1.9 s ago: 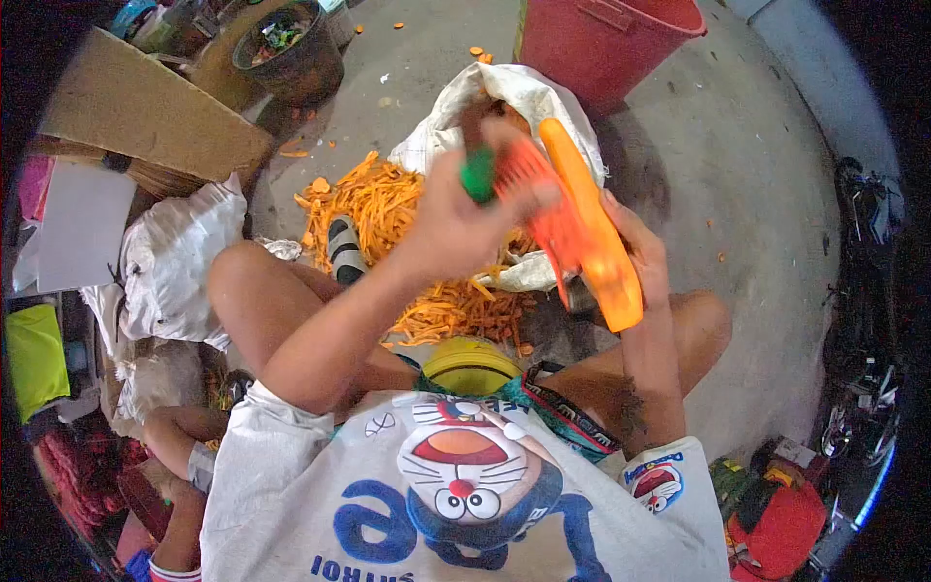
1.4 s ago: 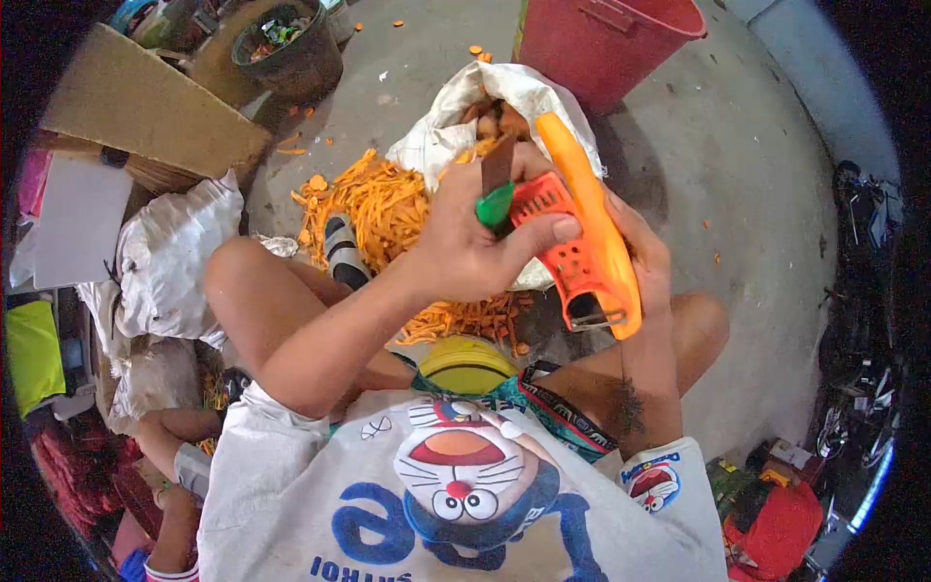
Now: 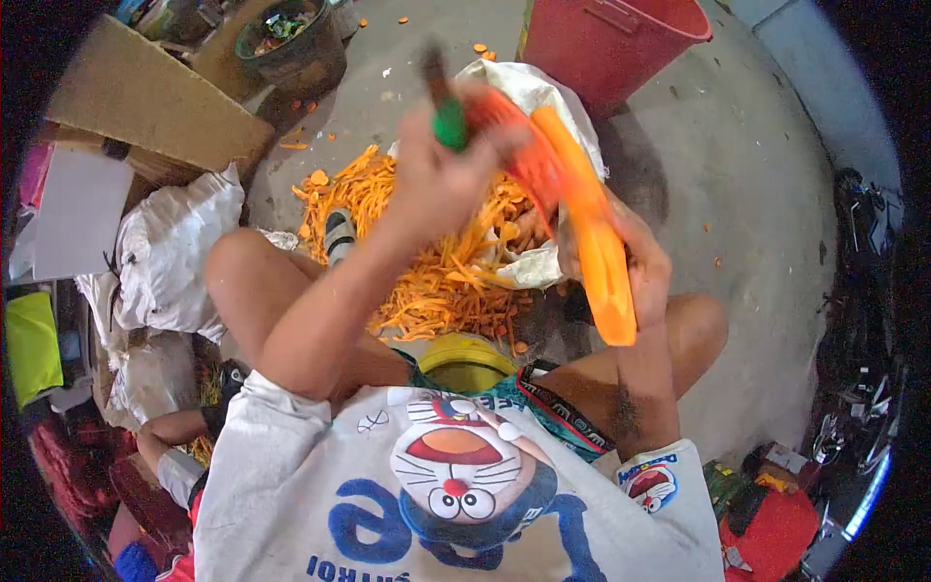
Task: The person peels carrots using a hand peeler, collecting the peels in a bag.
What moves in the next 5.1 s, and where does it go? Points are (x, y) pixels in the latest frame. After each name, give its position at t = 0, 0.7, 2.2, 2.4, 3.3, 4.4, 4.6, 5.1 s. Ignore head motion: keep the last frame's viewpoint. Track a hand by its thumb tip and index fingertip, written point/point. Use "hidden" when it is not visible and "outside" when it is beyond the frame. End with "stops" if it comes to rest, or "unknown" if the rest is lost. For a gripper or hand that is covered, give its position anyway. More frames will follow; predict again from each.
orange-red plastic peeler: (518, 148) (462, 87) (461, 90) (548, 201) (453, 237) (444, 198) (415, 226) (418, 204)
green-handled knife: (447, 113) (374, 72) (374, 64) (477, 154) (478, 168) (441, 135) (446, 155) (487, 161)
long carrot: (589, 226) (588, 224) (582, 235) (597, 214) (558, 237) (538, 187) (540, 214) (537, 204)
left hand: (524, 135)/(509, 124) (450, 62)/(437, 70) (469, 74)/(454, 66) (542, 164)/(528, 144) (454, 195)/(451, 176) (433, 151)/(427, 141) (419, 186)/(417, 176) (458, 173)/(451, 156)
right hand: (620, 210)/(585, 185) (614, 197)/(564, 195) (606, 199)/(564, 192) (618, 197)/(573, 187) (545, 233)/(552, 226) (553, 204)/(530, 198) (567, 240)/(533, 230) (558, 197)/(534, 213)

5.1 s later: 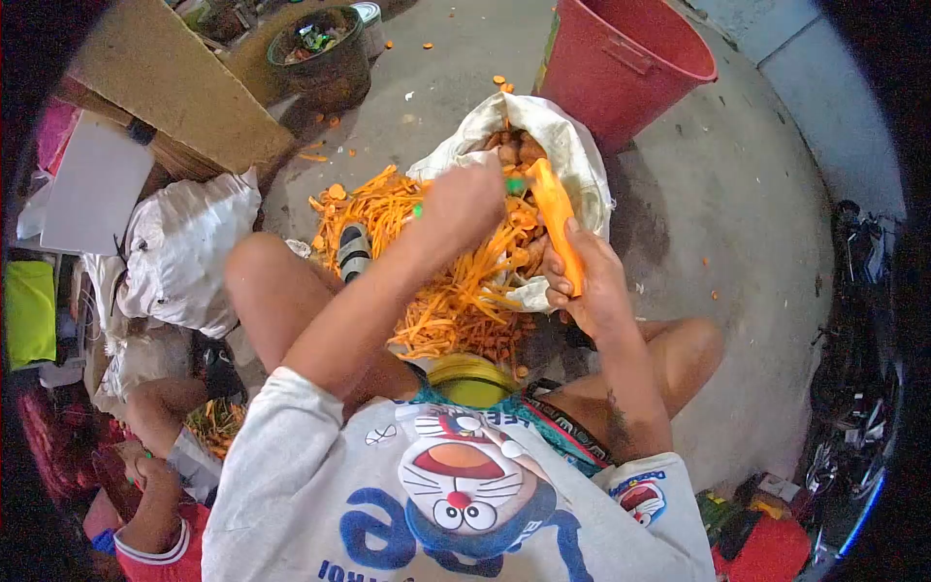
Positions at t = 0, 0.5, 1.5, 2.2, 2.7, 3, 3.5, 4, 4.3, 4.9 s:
orange-red plastic peeler: (447, 220) (452, 200) (376, 143) (501, 134) (562, 211) (539, 153) (580, 232) (525, 143) (579, 228) (505, 127)
green-handled knife: (512, 186) (468, 140) (377, 99) (469, 83) (534, 146) (495, 105) (547, 169) (476, 102) (538, 169) (444, 93)
slender carrot: hidden hidden (552, 232) (597, 213) (576, 252) (585, 232) (596, 266) (588, 248) (603, 263) (583, 243)
left hand: (486, 195)/(480, 179) (450, 165)/(443, 153) (371, 116)/(365, 103) (500, 111)/(488, 109) (561, 185)/(555, 167) (543, 142)/(533, 138) (570, 185)/(556, 168) (532, 130)/(525, 126) (563, 178)/(552, 166) (523, 125)/(515, 119)
right hand: (578, 221)/(555, 234) (556, 232)/(542, 236) (542, 247)/(561, 247) (621, 197)/(597, 188) (596, 222)/(566, 207) (605, 226)/(571, 210) (609, 236)/(576, 222) (606, 244)/(579, 223) (616, 233)/(580, 221) (612, 237)/(577, 221)

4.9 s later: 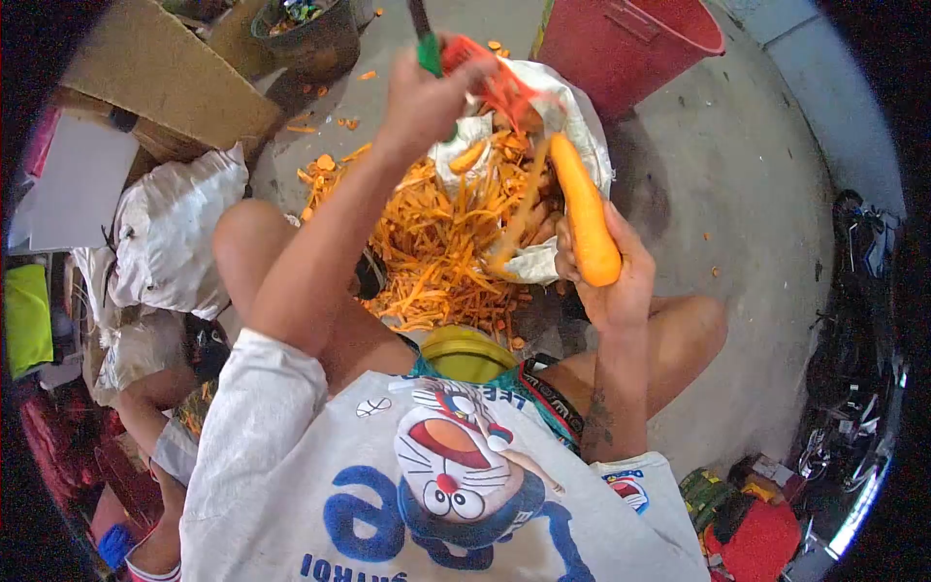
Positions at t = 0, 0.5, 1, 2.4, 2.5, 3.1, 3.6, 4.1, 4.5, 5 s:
orange-red plastic peeler: (498, 84) (562, 184) (573, 199) (491, 81) (548, 146) (508, 95) (513, 101) (576, 214) (574, 206) (498, 81)
green-handled knife: (428, 49) (507, 133) (517, 131) (416, 50) (479, 108) (434, 57) (445, 70) (521, 175) (513, 161) (424, 52)
slender carrot: (585, 212) (595, 211) (600, 245) (594, 223) (607, 214) (587, 229) (592, 213) (601, 213) (596, 224) (583, 220)
left hand: (517, 83)/(508, 77) (552, 133)/(537, 119) (559, 137)/(546, 123) (502, 73)/(491, 72) (550, 133)/(539, 121) (523, 100)/(514, 95) (521, 95)/(512, 96) (556, 150)/(545, 128) (558, 145)/(544, 134) (501, 77)/(497, 77)
right hand: (617, 208)/(577, 189) (625, 196)/(586, 179) (619, 216)/(582, 195) (628, 226)/(579, 202) (633, 219)/(590, 194) (625, 223)/(586, 193) (625, 215)/(581, 191) (624, 212)/(587, 185) (619, 220)/(585, 190) (618, 226)/(583, 192)

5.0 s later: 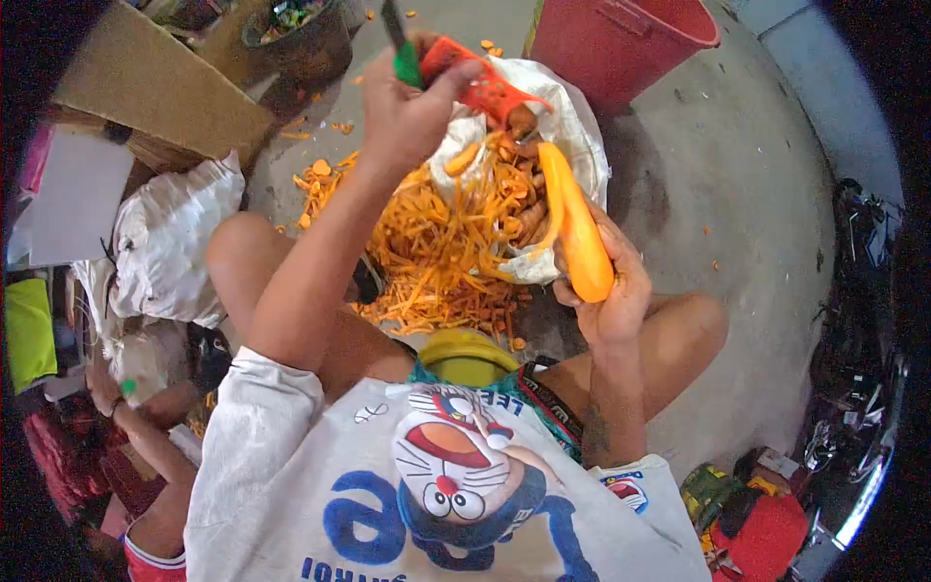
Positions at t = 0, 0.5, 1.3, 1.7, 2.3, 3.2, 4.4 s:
orange-red plastic peeler: (483, 84) (509, 110) (543, 168) (557, 196) (487, 90) (550, 185) hidden
green-handled knife: (406, 58) (431, 77) (479, 132) (493, 166) (400, 63) (554, 203) (396, 100)
slender carrot: (576, 224) (592, 208) (599, 209) (595, 213) (580, 229) (601, 225) hidden
left hand: (486, 80)/(483, 80) (509, 100)/(500, 97) (541, 142)/(526, 129) (542, 144)/(528, 132) (491, 85)/(480, 75) (520, 217)/(524, 179) (371, 129)/(368, 118)
right hand: (612, 229)/(576, 195) (624, 216)/(583, 195) (628, 216)/(591, 197) (624, 214)/(593, 181) (606, 225)/(570, 186) (604, 216)/(592, 212) (542, 213)/(549, 213)

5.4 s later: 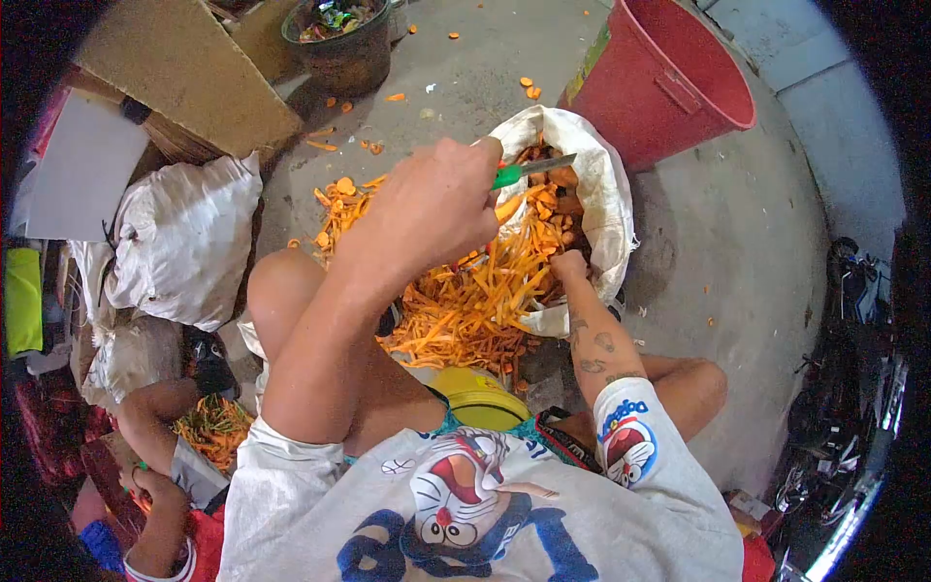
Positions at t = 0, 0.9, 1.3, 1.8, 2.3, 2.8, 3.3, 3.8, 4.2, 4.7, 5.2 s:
orange-red plastic peeler: hidden (533, 188) (611, 217) (584, 171) (596, 189) (646, 276) (661, 323) (621, 226) (630, 243) (586, 184) (631, 235)
green-handled knife: (512, 175) (512, 142) (559, 151) (526, 123) (538, 147) (604, 219) (617, 265) (565, 171) (575, 184) (521, 148) (574, 196)
thick carrot: hidden (636, 223) (642, 256) (642, 295) (655, 307) (662, 310) (671, 333) (661, 329) (666, 332) (665, 316) (681, 315)
left hand: (483, 197)/(473, 179) (531, 165)/(515, 144) (620, 195)/(602, 185) (595, 159)/(583, 154) (608, 180)/(595, 172) (654, 243)/(639, 230) (661, 277)/(650, 256) (631, 210)/(614, 196) (637, 219)/(623, 207) (599, 175)/(582, 171) (640, 221)/(623, 213)
right hand: (551, 259)/(566, 261) (656, 210)/(647, 195) (664, 242)/(635, 235) (673, 287)/(642, 269) (680, 294)/(642, 274) (681, 297)/(649, 277) (687, 308)/(655, 286) (693, 306)/(654, 289) (697, 310)/(658, 297) (697, 313)/(660, 295) (709, 312)/(671, 297)

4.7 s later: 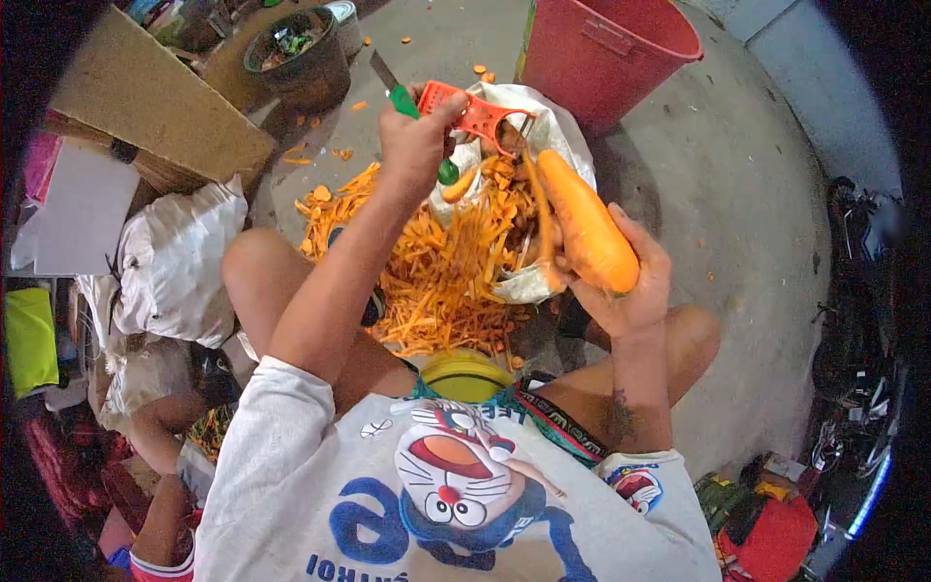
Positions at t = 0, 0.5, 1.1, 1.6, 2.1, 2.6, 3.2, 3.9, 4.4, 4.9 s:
orange-red plastic peeler: (471, 115) (510, 140) (478, 116) (470, 110) (546, 195) (481, 115) (486, 173) hidden hidden hidden
green-handled knife: (402, 99) (437, 118) (405, 97) (397, 99) (467, 152) (402, 98) (462, 133) (517, 190) (495, 163) (503, 178)
thick carrot: (588, 223) (600, 215) (585, 226) (591, 216) (598, 218) (583, 222) (581, 211) (583, 227) (558, 233) (557, 231)
left hand: (478, 103)/(468, 106) (510, 122)/(498, 123) (478, 97)/(467, 95) (476, 100)/(465, 106) (523, 136)/(507, 132) (488, 106)/(469, 98) (476, 137)/(465, 123) (491, 203)/(487, 178) (470, 193)/(461, 178) (479, 199)/(469, 179)
right hand: (624, 212)/(575, 201) (635, 206)/(581, 197) (623, 207)/(568, 204) (625, 211)/(574, 195) (627, 203)/(574, 195) (619, 209)/(569, 204) (616, 206)/(570, 195) (566, 214)/(562, 208) (535, 251)/(531, 226) (541, 238)/(546, 193)

